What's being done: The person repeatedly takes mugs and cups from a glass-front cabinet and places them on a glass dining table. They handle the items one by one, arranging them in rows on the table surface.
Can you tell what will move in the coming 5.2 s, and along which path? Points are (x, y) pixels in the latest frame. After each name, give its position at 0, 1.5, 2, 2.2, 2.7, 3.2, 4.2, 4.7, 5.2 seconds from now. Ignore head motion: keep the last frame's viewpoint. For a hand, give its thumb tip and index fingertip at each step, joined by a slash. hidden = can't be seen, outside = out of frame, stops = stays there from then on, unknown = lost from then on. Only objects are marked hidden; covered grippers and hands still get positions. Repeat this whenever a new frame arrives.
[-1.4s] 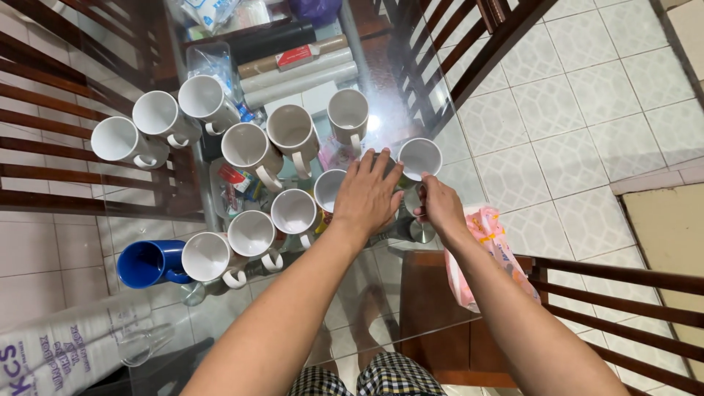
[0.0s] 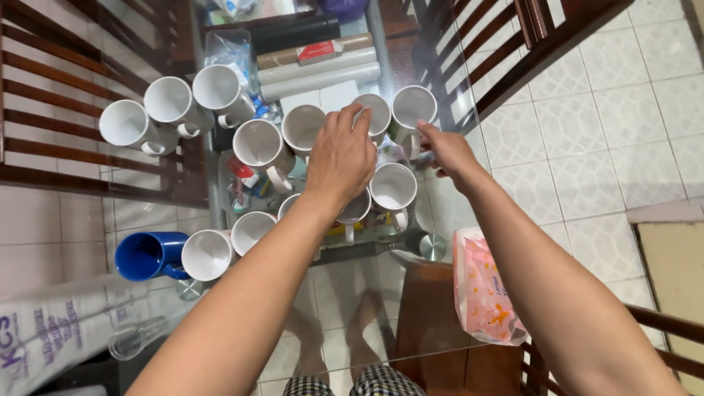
left hand: (368, 143)/(367, 111) outside outside outside outside outside unknown
right hand: (423, 123)/(416, 147) outside outside outside outside outside outside outside outside

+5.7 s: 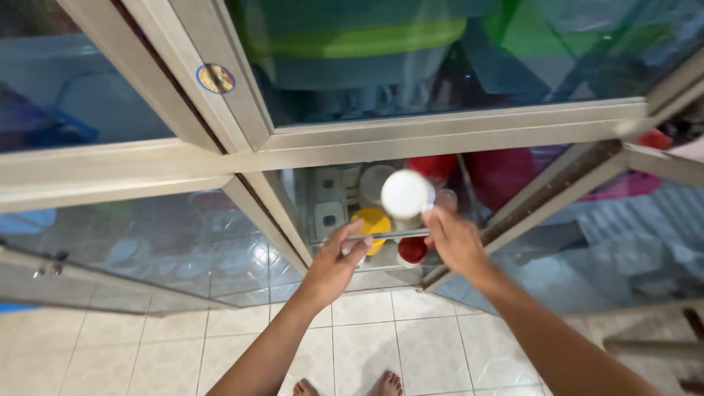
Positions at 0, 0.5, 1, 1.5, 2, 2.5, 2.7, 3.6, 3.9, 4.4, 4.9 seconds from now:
white mug with green logo and bluish inside: (406, 195) (367, 264) outside outside outside outside outside outside outside outside outside
left hand: (369, 240)/(362, 218) (383, 294)/(382, 241) outside/(470, 334) outside outside outside outside outside outside outside outside
right hand: (429, 215)/(428, 219) (402, 306)/(415, 279) (502, 356)/(468, 338) outside outside outside outside outside outside outside outside

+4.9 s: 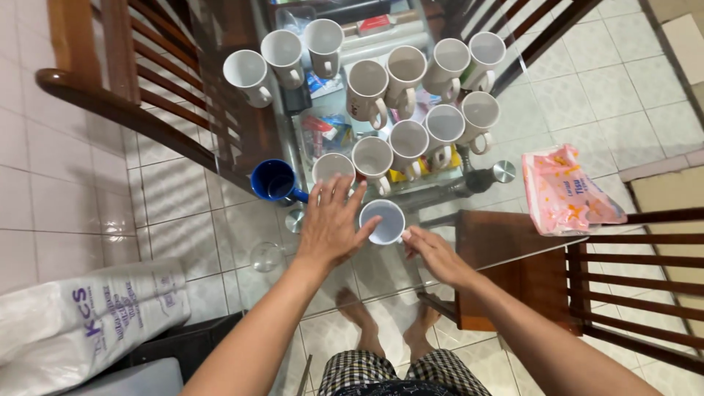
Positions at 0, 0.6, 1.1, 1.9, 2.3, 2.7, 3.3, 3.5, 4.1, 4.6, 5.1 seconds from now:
white mug with green logo and bluish inside: (382, 222) (383, 202) (395, 206) (439, 169) (442, 155) (444, 154) (523, 154) (515, 140) (508, 115) (505, 112) (501, 112)
left hand: (378, 220)/(361, 184) (387, 204)/(374, 169) (398, 206)/(389, 167) (443, 161)/(433, 127) (447, 149)/(437, 114) (453, 153)/(443, 114) (499, 153)/(485, 118) (501, 144)/(490, 114) (494, 130)/(490, 103) stops
right hand: (407, 234)/(405, 249) (404, 212)/(404, 226) (418, 214)/(415, 228) (463, 180)/(458, 196) (462, 164)/(459, 181) (465, 163)/(460, 178) (535, 177)/(521, 187) (524, 162)/(508, 170) (514, 135)/(499, 146) (510, 131)/(496, 144) (509, 131)/(495, 144)

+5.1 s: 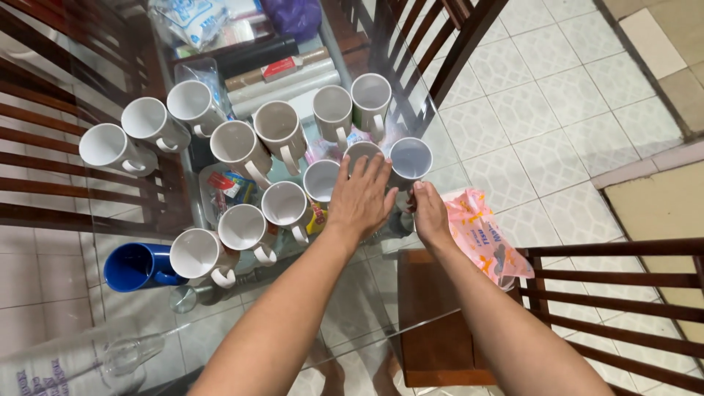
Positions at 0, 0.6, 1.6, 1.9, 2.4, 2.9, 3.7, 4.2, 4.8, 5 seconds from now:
white mug with green logo and bluish inside: (409, 162) (407, 121) (410, 104) (431, 83) (359, 20) (345, 20) (347, 36) (347, 36) (322, 49) (322, 49)
left hand: (394, 190)/(386, 158) (393, 130)/(376, 107) (361, 110)/(351, 79) (331, 98)/(323, 68) (365, 53)/(331, 7) (351, 56)/(328, 6) (351, 67)/(329, 23) (348, 70)/(330, 26) (226, 40)/outside (195, 153)/(139, 112)
right hand: (421, 182)/(411, 195) (419, 139)/(409, 151) (420, 125)/(411, 138) (446, 103)/(438, 117) (384, 36)/(378, 56) (361, 39)/(358, 58) (361, 60)/(361, 70) (363, 58)/(365, 69) (378, 50)/(389, 2) (360, 115)/(369, 54)

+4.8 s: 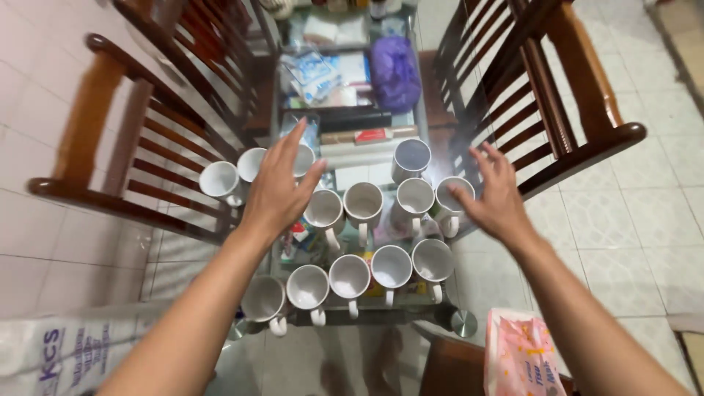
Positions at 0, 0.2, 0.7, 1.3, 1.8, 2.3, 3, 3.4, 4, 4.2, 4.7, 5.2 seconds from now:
left hand: (322, 166)/(301, 121) (266, 251)/(239, 209) outside outside outside outside unknown
right hand: (449, 189)/(472, 150) (414, 246)/(437, 199) outside/(377, 364) outside outside outside unknown

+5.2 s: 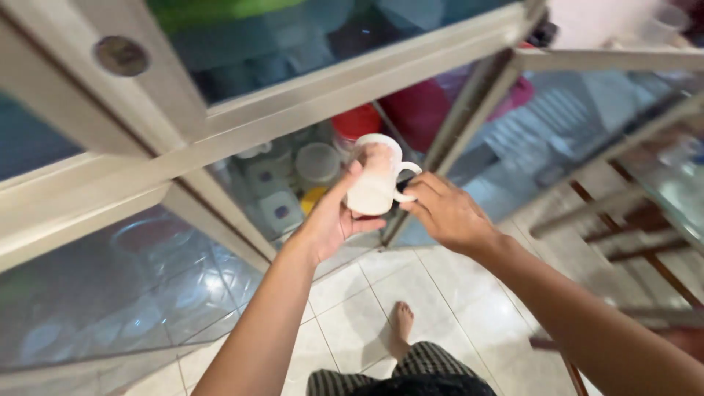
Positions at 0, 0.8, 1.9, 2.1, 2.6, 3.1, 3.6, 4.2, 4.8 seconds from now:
white mug with pink-orange print: (374, 175) (596, 321) outside outside outside outside outside outside outside
left hand: (351, 167)/(374, 171) (566, 364)/(567, 276) outside outside outside outside outside outside (698, 176)/outside
right hand: (406, 206)/(407, 195) (620, 342)/(597, 335) outside outside outside outside outside outside outside/(686, 202)

